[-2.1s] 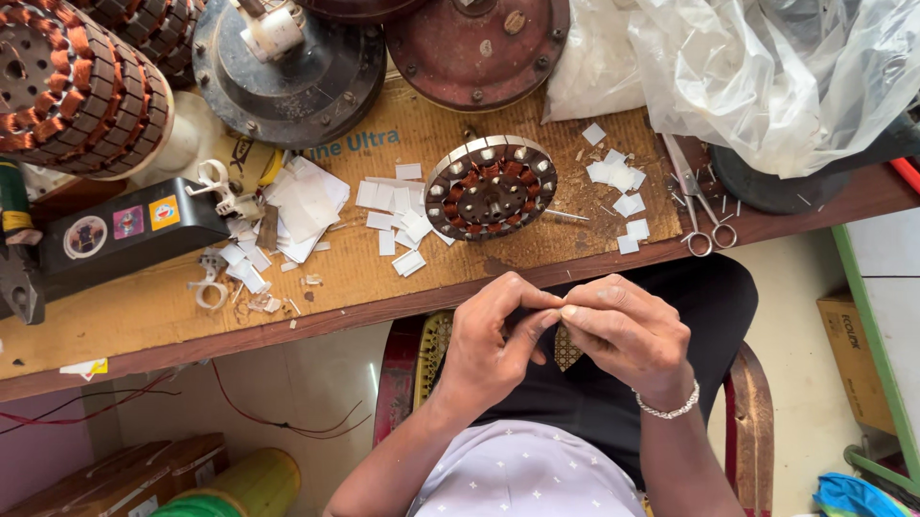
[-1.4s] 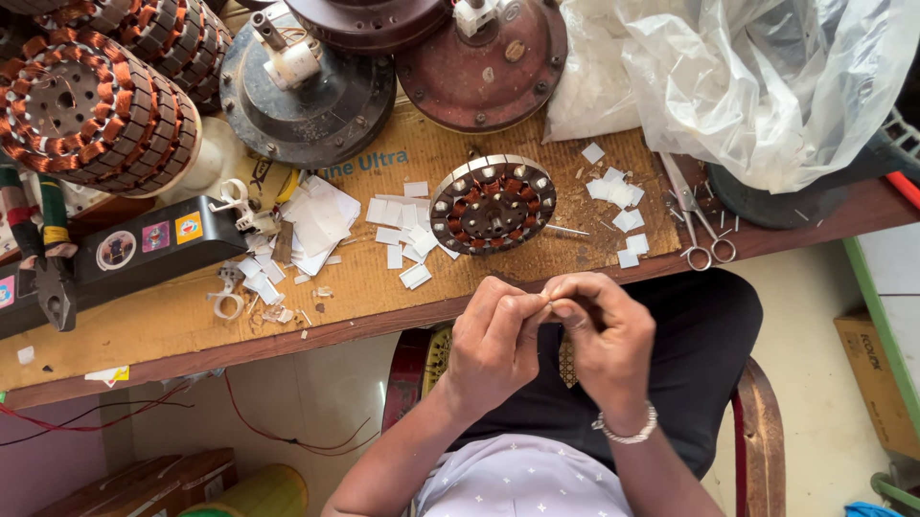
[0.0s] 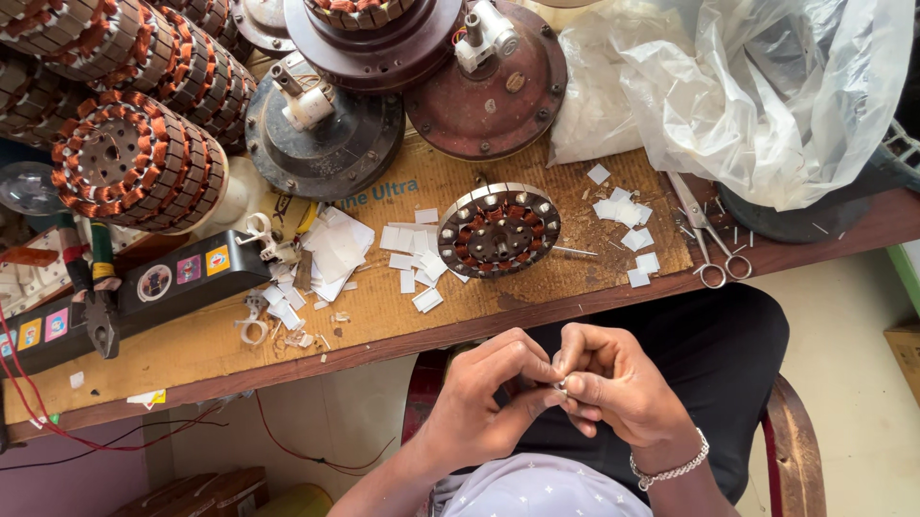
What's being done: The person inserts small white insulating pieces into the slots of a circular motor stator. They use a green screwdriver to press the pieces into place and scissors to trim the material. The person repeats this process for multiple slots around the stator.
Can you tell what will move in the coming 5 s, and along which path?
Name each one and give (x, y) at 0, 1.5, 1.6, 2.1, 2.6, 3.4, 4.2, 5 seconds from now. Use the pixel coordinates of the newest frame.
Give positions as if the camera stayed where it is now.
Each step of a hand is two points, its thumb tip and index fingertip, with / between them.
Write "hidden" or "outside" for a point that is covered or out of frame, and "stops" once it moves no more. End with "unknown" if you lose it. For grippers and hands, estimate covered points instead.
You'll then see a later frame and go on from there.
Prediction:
circular copper-wound stator with shaft: (499, 230) (533, 255) (534, 258) (544, 250) (548, 254) (544, 253) (559, 251) (562, 245)
small white insulating piece: (561, 386) (554, 270) (558, 263) (557, 259) (550, 262) (543, 259) (560, 259) hidden
left hand: (555, 395)/(547, 378) (533, 269)/(520, 242) (532, 273)/(521, 245) (536, 270)/(538, 216) (538, 264)/(546, 232) (530, 276)/(542, 229) (548, 273)/(551, 224) (544, 269)/(546, 228)
right hand: (570, 377)/(570, 378) (562, 268)/(570, 262) (564, 264)/(569, 259) (582, 264)/(563, 252) (571, 266)/(558, 255) (564, 260)/(553, 250) (577, 267)/(564, 254) (571, 265)/(558, 251)

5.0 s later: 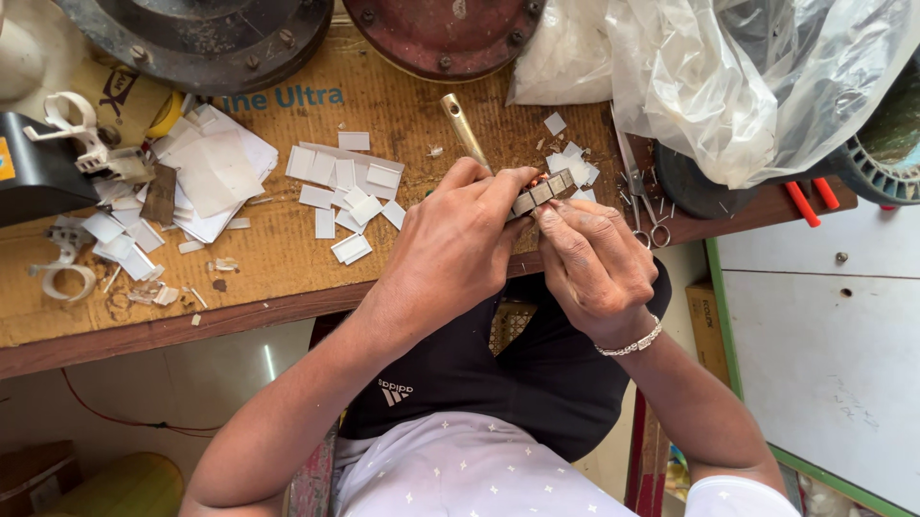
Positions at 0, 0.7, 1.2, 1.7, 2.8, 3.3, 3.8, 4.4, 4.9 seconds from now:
circular copper-wound stator with shaft: (535, 195) (529, 207) (518, 235) (506, 253) (501, 263) (503, 260) (501, 256) (513, 213) (502, 208)
left hand: (518, 225)/(528, 174) (505, 235)/(530, 185) (499, 264)/(529, 205) (522, 280)/(498, 225) (501, 295)/(497, 256) (511, 290)/(505, 259) (507, 287)/(501, 262) (517, 240)/(522, 179) (499, 225)/(517, 176)
right hand: (548, 223)/(546, 207) (555, 234)/(537, 213) (520, 240)/(559, 224) (514, 273)/(529, 218) (520, 288)/(527, 252) (520, 287)/(527, 249) (517, 287)/(524, 252) (537, 224)/(557, 204) (537, 209)/(532, 213)

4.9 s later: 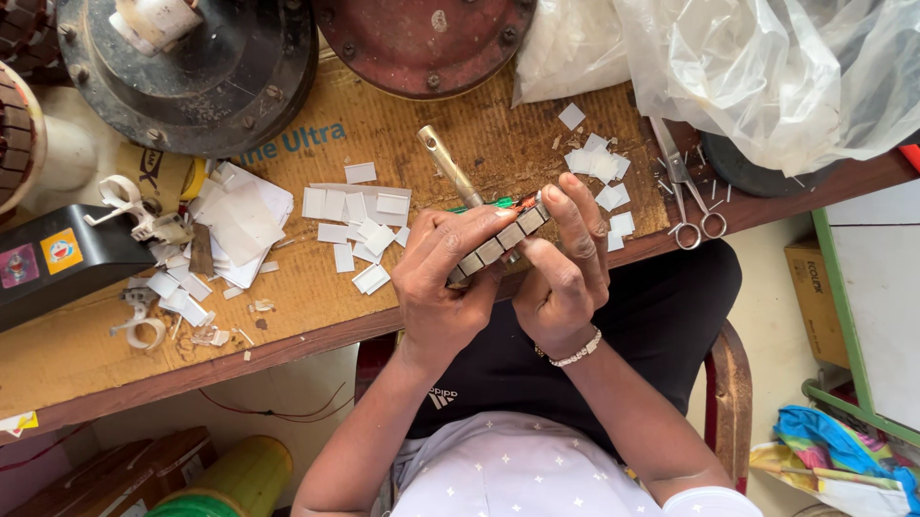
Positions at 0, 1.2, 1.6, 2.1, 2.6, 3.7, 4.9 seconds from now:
circular copper-wound stator with shaft: (499, 241) (513, 304) (502, 300) (499, 290) (507, 289) (470, 249) (511, 281)
green-handled screwdriver: (503, 204) (503, 204) (503, 204) (503, 204) (503, 204) (503, 204) (642, 280)
left hand: (500, 257)/(505, 212) (504, 311)/(503, 280) (501, 320)/(489, 313) (498, 312)/(493, 304) (512, 305)/(512, 284) (483, 267)/(450, 243) (527, 307)/(512, 284)
right hand: (542, 234)/(533, 243) (525, 315)/(542, 269) (508, 322)/(517, 301) (512, 306)/(521, 294) (515, 295)/(530, 254) (531, 221)/(534, 189) (656, 284)/(652, 232)

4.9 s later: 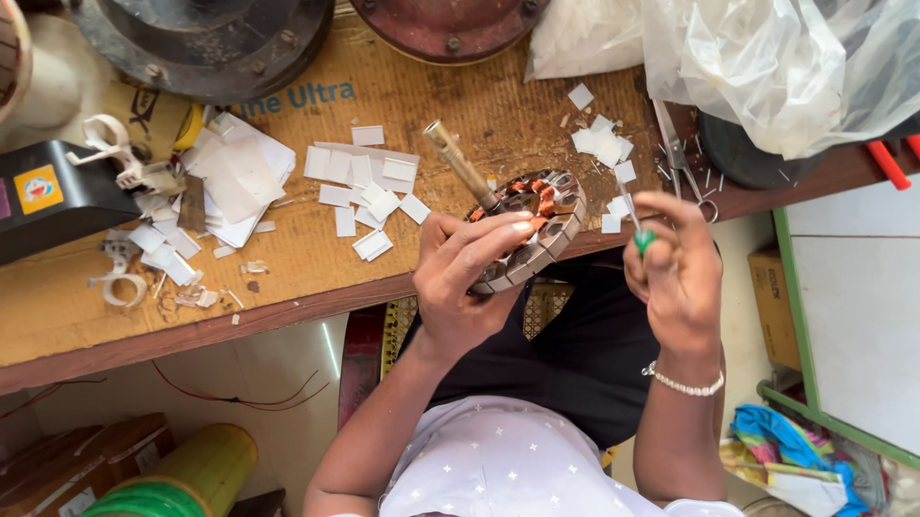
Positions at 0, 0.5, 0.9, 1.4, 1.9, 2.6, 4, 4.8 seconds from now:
circular copper-wound stator with shaft: (520, 230) (520, 191) (516, 192) (524, 191) (529, 208) (531, 231) (532, 249) (529, 245)
green-handled screwdriver: (641, 234) (635, 248) (631, 205) (591, 204) (582, 223) (589, 289) (652, 312) (729, 383)
left hand: (533, 259)/(523, 228) (528, 216)/(532, 167) (527, 217)/(533, 167) (528, 216)/(540, 170) (534, 220)/(536, 186) (550, 268)/(549, 234) (534, 298)/(542, 248) (544, 287)/(534, 251)
right hand: (651, 246)/(647, 201) (590, 255)/(603, 221) (586, 216)/(580, 199) (594, 215)/(577, 191) (596, 238)/(574, 208) (596, 296)/(579, 271) (665, 307)/(653, 288) (720, 419)/(734, 372)

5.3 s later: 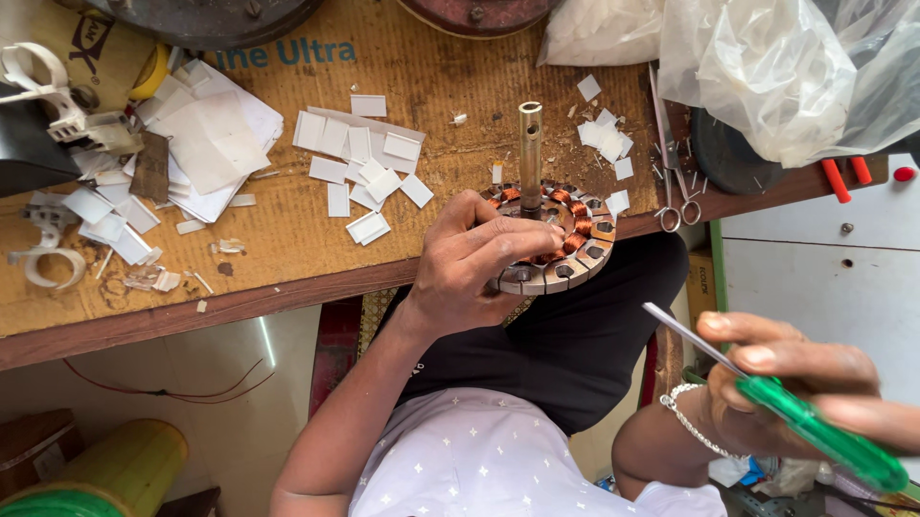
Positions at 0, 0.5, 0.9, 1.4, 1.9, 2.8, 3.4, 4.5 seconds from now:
circular copper-wound stator with shaft: (543, 237) (542, 237) (544, 237) (550, 234) (543, 229) (552, 226) (557, 225) (537, 174)
green-handled screwdriver: (769, 393) (707, 316) (675, 322) (632, 330) (662, 289) (677, 275) (698, 314) (762, 248)
left hand: (551, 273)/(552, 242) (559, 281)/(554, 248) (557, 279)/(557, 248) (553, 278)/(571, 240) (547, 269)/(568, 227) (561, 268)/(580, 233) (559, 262)/(568, 195) (520, 201)/(551, 138)
right hand: (729, 380)/(783, 369) (746, 336)/(894, 331) (820, 355)/(685, 304) (602, 338)/(637, 313) (621, 278)/(648, 263) (654, 277)/(671, 254) (672, 316)/(696, 282) (762, 272)/(744, 232)

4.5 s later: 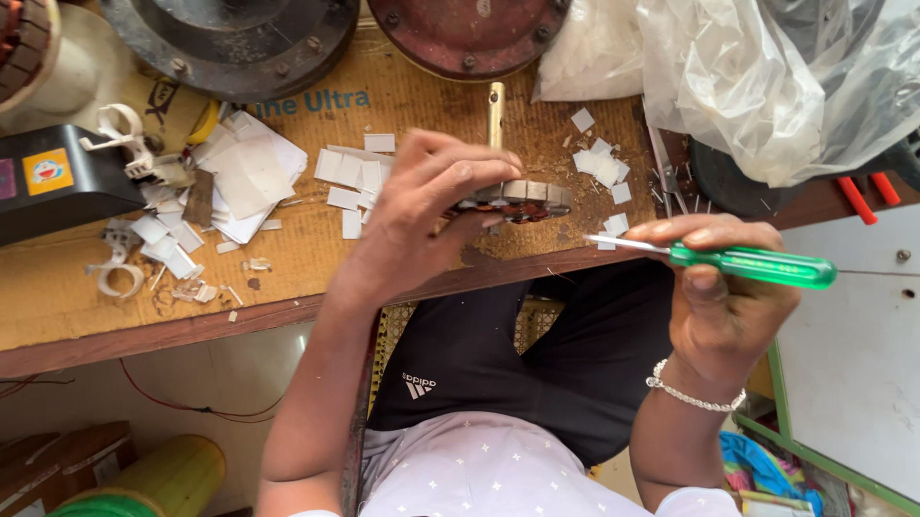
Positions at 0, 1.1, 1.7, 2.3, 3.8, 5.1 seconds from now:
circular copper-wound stator with shaft: (509, 200) (543, 195) (521, 192) (546, 199) (536, 193) (530, 191)
green-handled screwdriver: (704, 257) (641, 229) (653, 290) (664, 283) (657, 253) (649, 275)
left hand: (500, 224)/(512, 169) (519, 232)/(531, 185) (488, 231)/(478, 173) (540, 228)/(553, 186) (512, 228)/(545, 182) (506, 211)/(558, 174)
right hand: (699, 276)/(694, 245) (657, 241)/(623, 229) (639, 294)/(657, 255) (651, 295)/(686, 263) (645, 263)/(661, 243) (621, 278)/(652, 251)

